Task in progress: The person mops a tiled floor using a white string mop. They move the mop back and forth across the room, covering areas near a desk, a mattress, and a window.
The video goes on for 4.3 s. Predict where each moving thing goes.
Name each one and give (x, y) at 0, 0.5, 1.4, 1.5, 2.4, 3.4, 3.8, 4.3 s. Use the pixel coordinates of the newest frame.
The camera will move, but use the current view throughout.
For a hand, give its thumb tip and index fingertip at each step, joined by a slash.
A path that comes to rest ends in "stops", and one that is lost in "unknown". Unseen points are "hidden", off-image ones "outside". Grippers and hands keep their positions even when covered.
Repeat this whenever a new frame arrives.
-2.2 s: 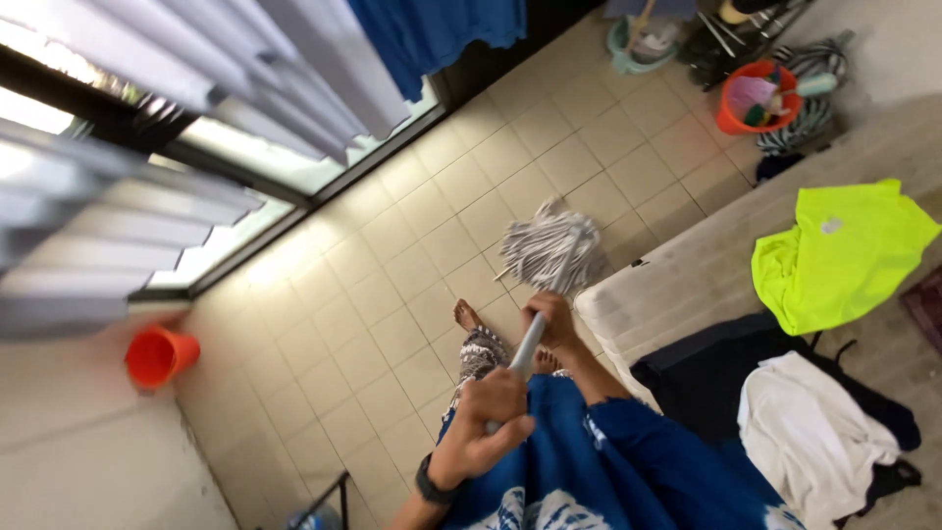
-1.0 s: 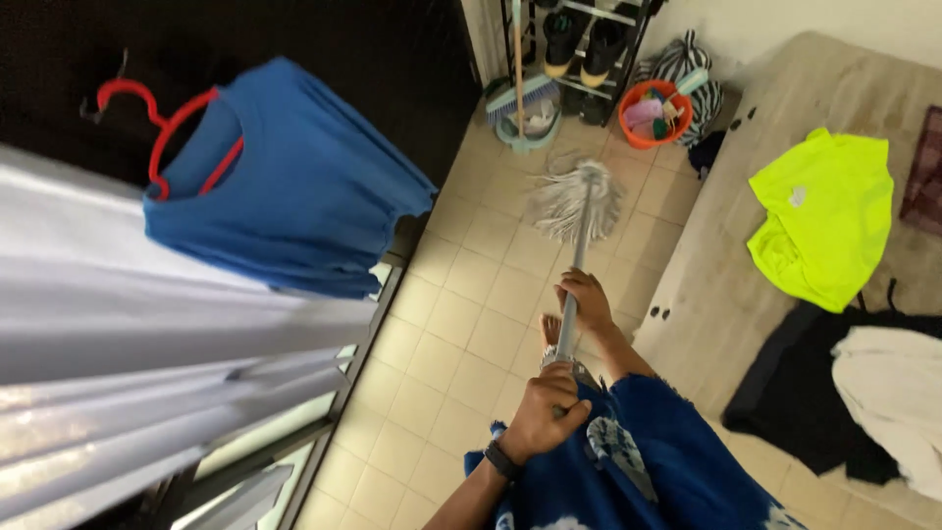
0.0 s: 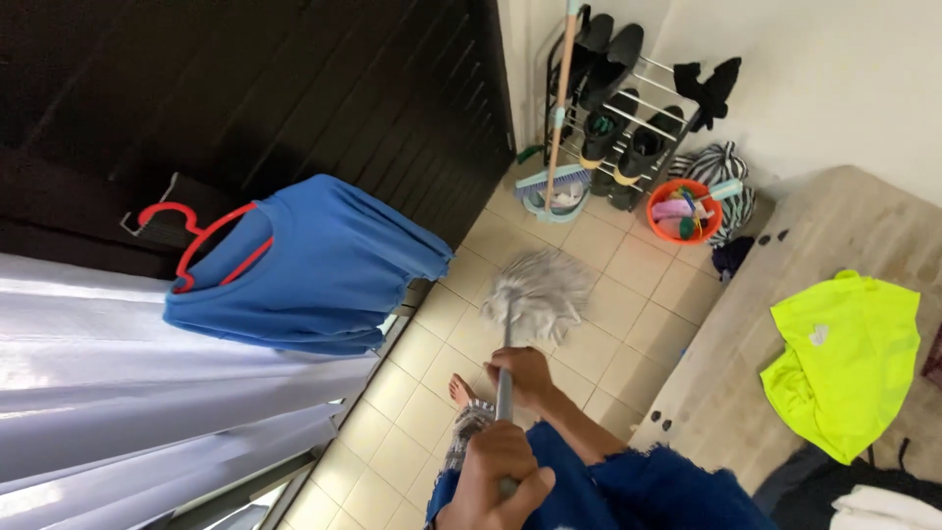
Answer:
white string mop with grey handle: (509, 317) (458, 217) (484, 252) (519, 251) (703, 302) (543, 420) (534, 435) (499, 456)
left hand: (556, 463)/(516, 492) (470, 370)/(440, 391) (479, 403)/(433, 404) (518, 404)/(477, 405) (735, 473)/(673, 470) outside outside outside
right hand: (487, 368)/(504, 385) (459, 280)/(465, 276) (490, 327)/(493, 321) (521, 316)/(522, 314) (646, 340)/(644, 340) (505, 437)/(508, 439) (501, 453)/(497, 455) (480, 482)/(477, 491)

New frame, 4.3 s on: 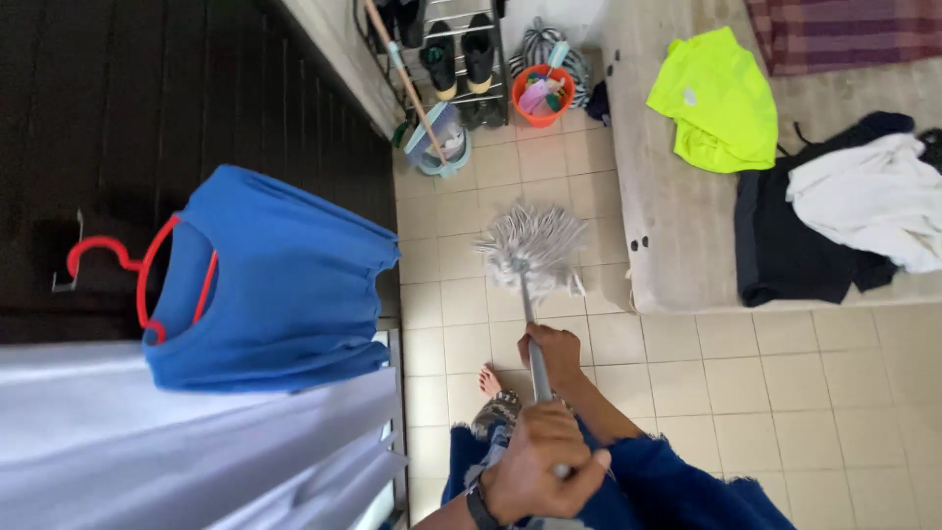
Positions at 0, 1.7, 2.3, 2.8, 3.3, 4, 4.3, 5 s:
white string mop with grey handle: (524, 280) (493, 254) (498, 251) (490, 269) (464, 277) (532, 252) (455, 281) (570, 339)
left hand: (610, 447)/(560, 476) (548, 467)/(548, 478) unknown
right hand: (535, 350)/(537, 355) (506, 336)/(507, 325) (532, 357)/(545, 342) (506, 378)/(515, 359) (503, 382)/(512, 362) (524, 335)/(525, 325) (472, 359)/(470, 362) (537, 393)/(545, 403)

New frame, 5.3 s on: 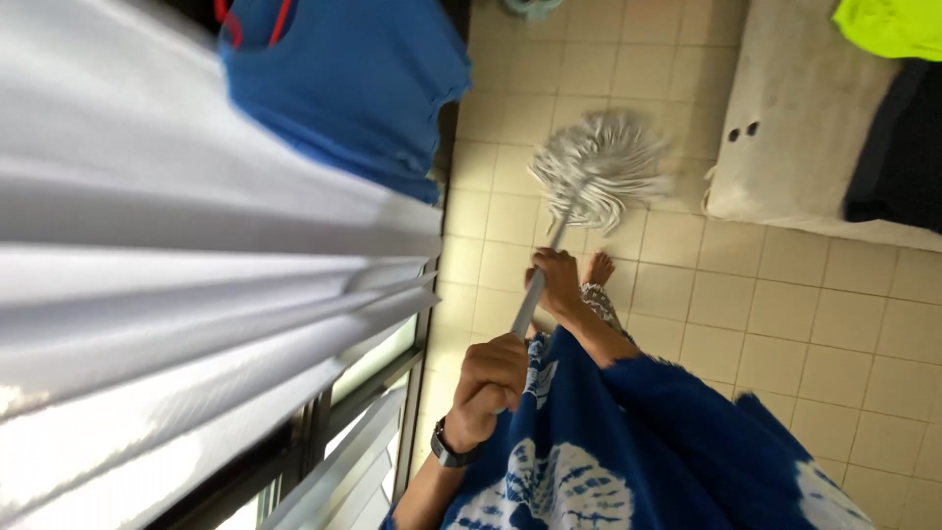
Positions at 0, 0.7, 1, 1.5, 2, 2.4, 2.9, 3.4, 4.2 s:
white string mop with grey handle: (571, 199) (610, 275) (672, 281) (536, 301) (721, 358) (578, 392) (505, 475) outside outside
left hand: (519, 389)/(508, 411) (540, 473)/(537, 483) (602, 487)/(595, 507) outside outside outside outside outside outside
right hand: (534, 269)/(542, 280) (566, 322)/(579, 337) (602, 326)/(607, 339) (541, 364)/(550, 363) (635, 382)/(645, 398) (526, 415)/(533, 424) (494, 489)/(505, 502) (584, 513)/(596, 517) outside

